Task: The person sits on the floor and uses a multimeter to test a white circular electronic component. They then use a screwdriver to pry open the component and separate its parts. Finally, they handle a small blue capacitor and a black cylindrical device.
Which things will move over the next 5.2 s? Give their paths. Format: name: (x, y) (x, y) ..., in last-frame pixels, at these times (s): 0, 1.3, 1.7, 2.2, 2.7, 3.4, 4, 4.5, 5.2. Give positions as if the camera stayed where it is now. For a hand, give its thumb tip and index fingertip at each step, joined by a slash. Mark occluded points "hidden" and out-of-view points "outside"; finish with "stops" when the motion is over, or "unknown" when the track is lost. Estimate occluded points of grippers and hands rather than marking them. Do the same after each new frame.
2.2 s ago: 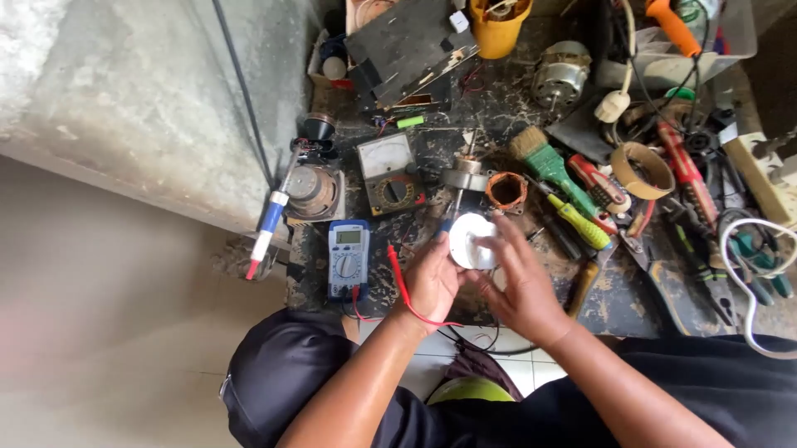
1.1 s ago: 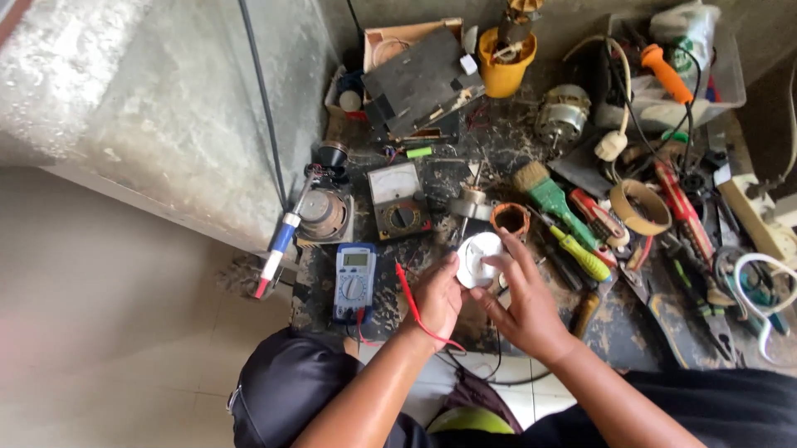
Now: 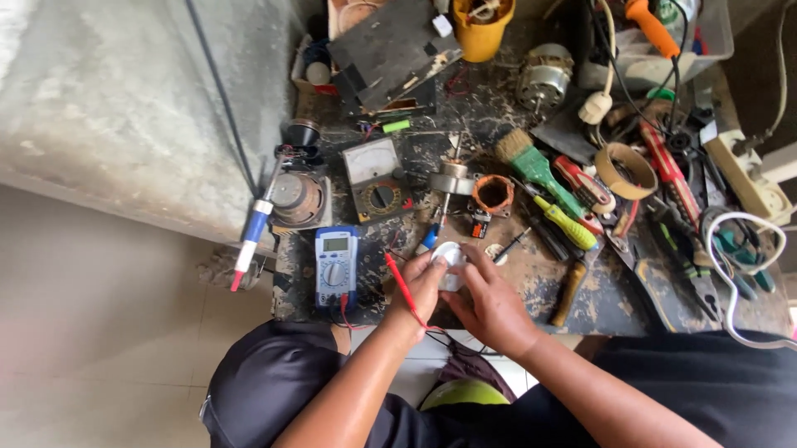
larger white metal-backed disc with notch: (446, 261) (439, 259) (445, 263) (444, 258) (446, 259) (449, 252) (460, 256) (449, 246) (441, 232)
smaller white round LED board: (451, 265) (467, 258) (451, 263) (449, 259) (453, 257) (467, 254) (461, 255) (488, 255) (441, 232)
red multimeter probe: (400, 281) (383, 289) (387, 290) (384, 290) (388, 288) (388, 286) (391, 287) (383, 283) (385, 265)
left hand: (450, 255)/(459, 252) (429, 239)/(443, 239) (430, 236)/(446, 229) (427, 238)/(441, 231) (431, 241)/(447, 233) (426, 232)/(448, 233) (441, 251)/(453, 241) (430, 239)/(443, 230) (423, 229)/(438, 217)
right hand: (444, 296)/(450, 274) (457, 284)/(469, 264) (445, 297)/(455, 270) (457, 290)/(461, 271) (455, 291)/(461, 267) (463, 281)/(479, 265) (453, 285)/(464, 253) (477, 281)/(504, 252) (560, 228)/(568, 211)

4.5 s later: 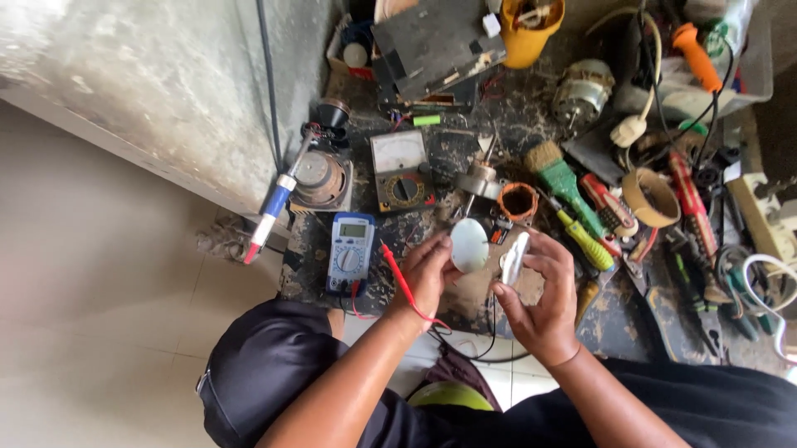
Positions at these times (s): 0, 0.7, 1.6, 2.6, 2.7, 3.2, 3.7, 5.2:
larger white metal-backed disc with notch: (468, 245) (464, 230) (468, 207) (457, 212) (456, 211) (447, 204) (445, 201) (458, 226)
smaller white round LED board: (513, 259) (466, 230) (469, 208) (458, 213) (457, 212) (468, 237) stops
red multimeter probe: (397, 274) (403, 256) (416, 239) (419, 240) (420, 239) (400, 242) (395, 237) (415, 250)
yellow-green handled screwdriver: (579, 236) (569, 224) (539, 234) (520, 241) (518, 240) (511, 245) (521, 237) (506, 259)
left hand: (452, 236)/(463, 229) (447, 225)/(461, 215) (452, 201)/(465, 195) (462, 214)/(461, 200) (465, 214)/(459, 201) (437, 205)/(445, 187) (433, 203)/(425, 188) (452, 231)/(461, 209)
right hand: (498, 283)/(529, 258) (575, 242)/(586, 226) (541, 253)/(548, 234) (526, 253)/(527, 238) (523, 253)/(526, 237) (521, 255)/(518, 241) (527, 254)/(531, 233) (502, 276)/(505, 256)

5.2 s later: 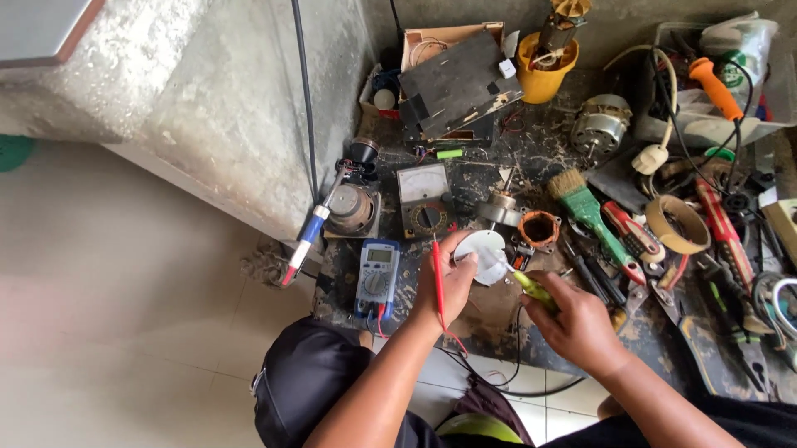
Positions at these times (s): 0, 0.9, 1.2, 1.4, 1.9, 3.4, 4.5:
larger white metal-backed disc with notch: (479, 253) (477, 259) (502, 269) (502, 269) (536, 282) (471, 265) (469, 276)
red multimeter probe: (438, 275) (451, 300) (474, 320) (473, 316) (513, 357) (440, 298) (443, 294)
yellow-green handled screwdriver: (528, 285) (511, 295) (515, 296) (515, 297) (535, 310) (511, 304) (514, 302)
left hand: (474, 257)/(483, 236) (465, 269)/(480, 250) (487, 284)/(507, 266) (485, 280)/(512, 265) (546, 305)/(553, 284) (458, 276)/(456, 260) (457, 278)/(456, 262)
right hand: (525, 302)/(527, 282) (510, 317)/(510, 291) (510, 315)/(516, 290) (513, 315)/(518, 292) (520, 317)/(519, 291) (515, 325)/(515, 300) (518, 328)/(522, 299)

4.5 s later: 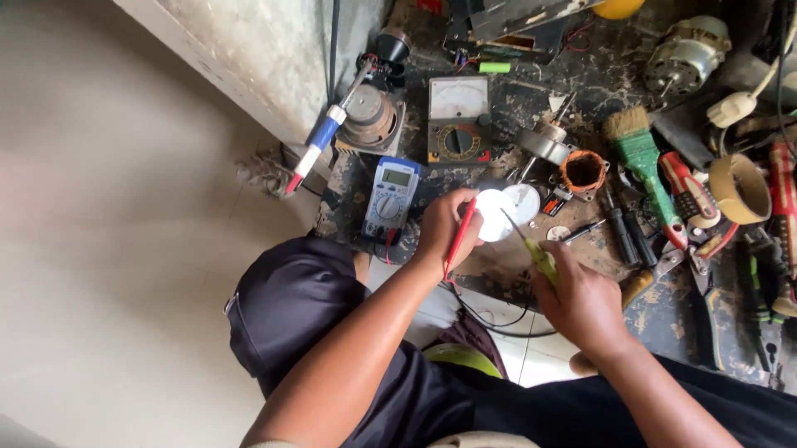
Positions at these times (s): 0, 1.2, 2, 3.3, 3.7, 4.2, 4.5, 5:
larger white metal-backed disc with notch: (493, 215) (485, 212) (488, 198) (490, 195) (494, 196) (490, 194) (494, 198) (496, 193)
yellow-green handled screwdriver: (536, 250) (532, 258) (539, 247) (621, 270) (545, 246) stops
left hand: (480, 216)/(481, 199) (476, 213)/(480, 208) (478, 200)/(475, 191) (479, 206)/(472, 180) (478, 207)/(477, 187) (481, 215)/(484, 190) (478, 215)/(492, 199) (480, 202)/(479, 180)
right hand: (534, 277)/(545, 249) (531, 277)/(534, 249) (538, 274)/(549, 248) (594, 279)/(602, 258) (540, 263)/(563, 264) (542, 263)/(554, 251) (549, 264)/(561, 251) (542, 265)/(561, 256)

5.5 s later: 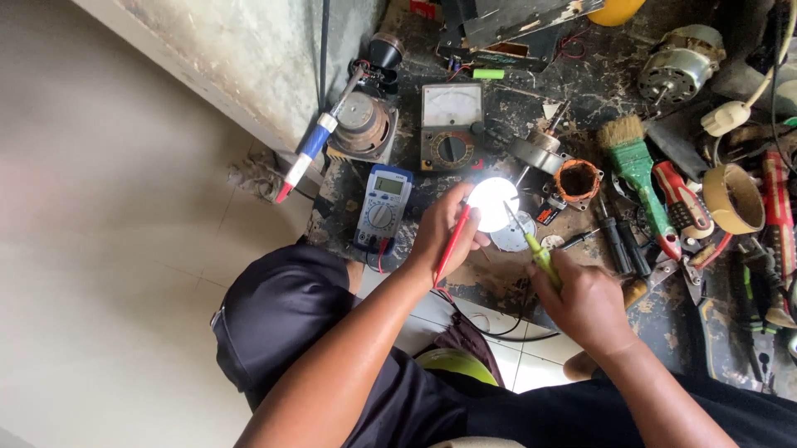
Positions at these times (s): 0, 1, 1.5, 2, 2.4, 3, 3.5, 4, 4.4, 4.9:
larger white metal-backed disc with notch: (493, 204) (492, 198) (492, 207) (529, 219) (531, 220) (535, 201) (539, 184) (527, 187) (526, 186) (499, 186)
red multimeter probe: (452, 241) (450, 237) (453, 239) (452, 237) (438, 236) (468, 231) (491, 225) (479, 220) (471, 224) (456, 218)
yellow-green handled screwdriver: (538, 253) (546, 237) (532, 233) (527, 235) (524, 237) (519, 239) (539, 235) (533, 233) (525, 235) (538, 228)
left hand: (476, 209)/(482, 191) (477, 206)/(475, 185) (500, 209)/(487, 181) (533, 220)/(520, 220) (528, 230)/(524, 219) (531, 212)/(536, 185) (533, 189)/(546, 175) (523, 192)/(522, 159) (525, 191)/(502, 155) (496, 192)/(496, 197)
right hand: (534, 277)/(553, 276) (555, 254)/(570, 246) (547, 249)/(563, 241) (543, 257)/(561, 246) (540, 255)/(560, 246) (539, 255)/(560, 243) (546, 252)/(563, 241) (543, 252)/(560, 241) (541, 249)/(557, 244) (555, 252)/(559, 233)

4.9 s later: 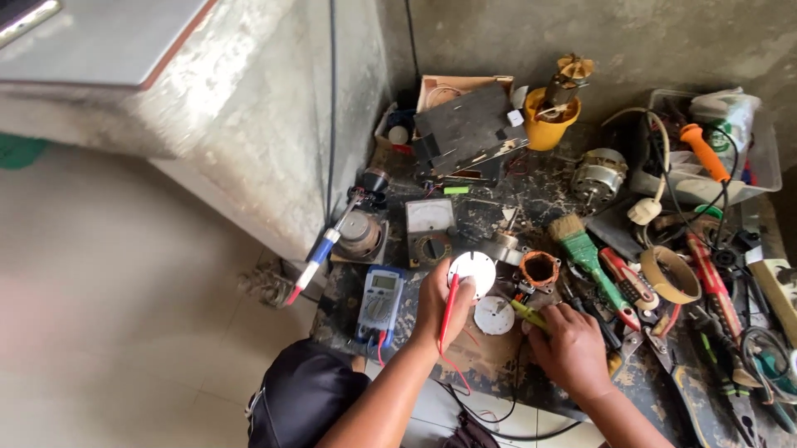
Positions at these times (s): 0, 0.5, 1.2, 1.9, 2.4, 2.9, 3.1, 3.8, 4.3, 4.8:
larger white metal-backed disc with notch: (471, 275) (461, 276) (474, 286) (513, 297) (534, 340) (517, 300) (498, 284) (456, 274) (429, 261) (437, 275)
red multimeter probe: (448, 309) (457, 304) (463, 316) (468, 365) (486, 399) (473, 417) (467, 425) (467, 425) hidden hidden
yellow-green handled screwdriver: (528, 314) (556, 306) (530, 325) (513, 336) (527, 396) outside outside outside hidden hidden
left hand: (469, 280)/(471, 284) (460, 289)/(438, 259) (474, 293)/(470, 306) (514, 313)/(516, 293) (545, 362)/(546, 340) (511, 303)/(511, 303) (481, 286)/(484, 295) (429, 278)/(452, 293) (402, 260)/(413, 266) (420, 266)/(422, 276)
right hand: (534, 331)/(535, 313) (541, 328)/(552, 316) (520, 339)/(527, 325) (519, 347)/(525, 334) (515, 346)/(526, 337) (534, 341)/(536, 327) (520, 372)/(516, 367) outside outside outside

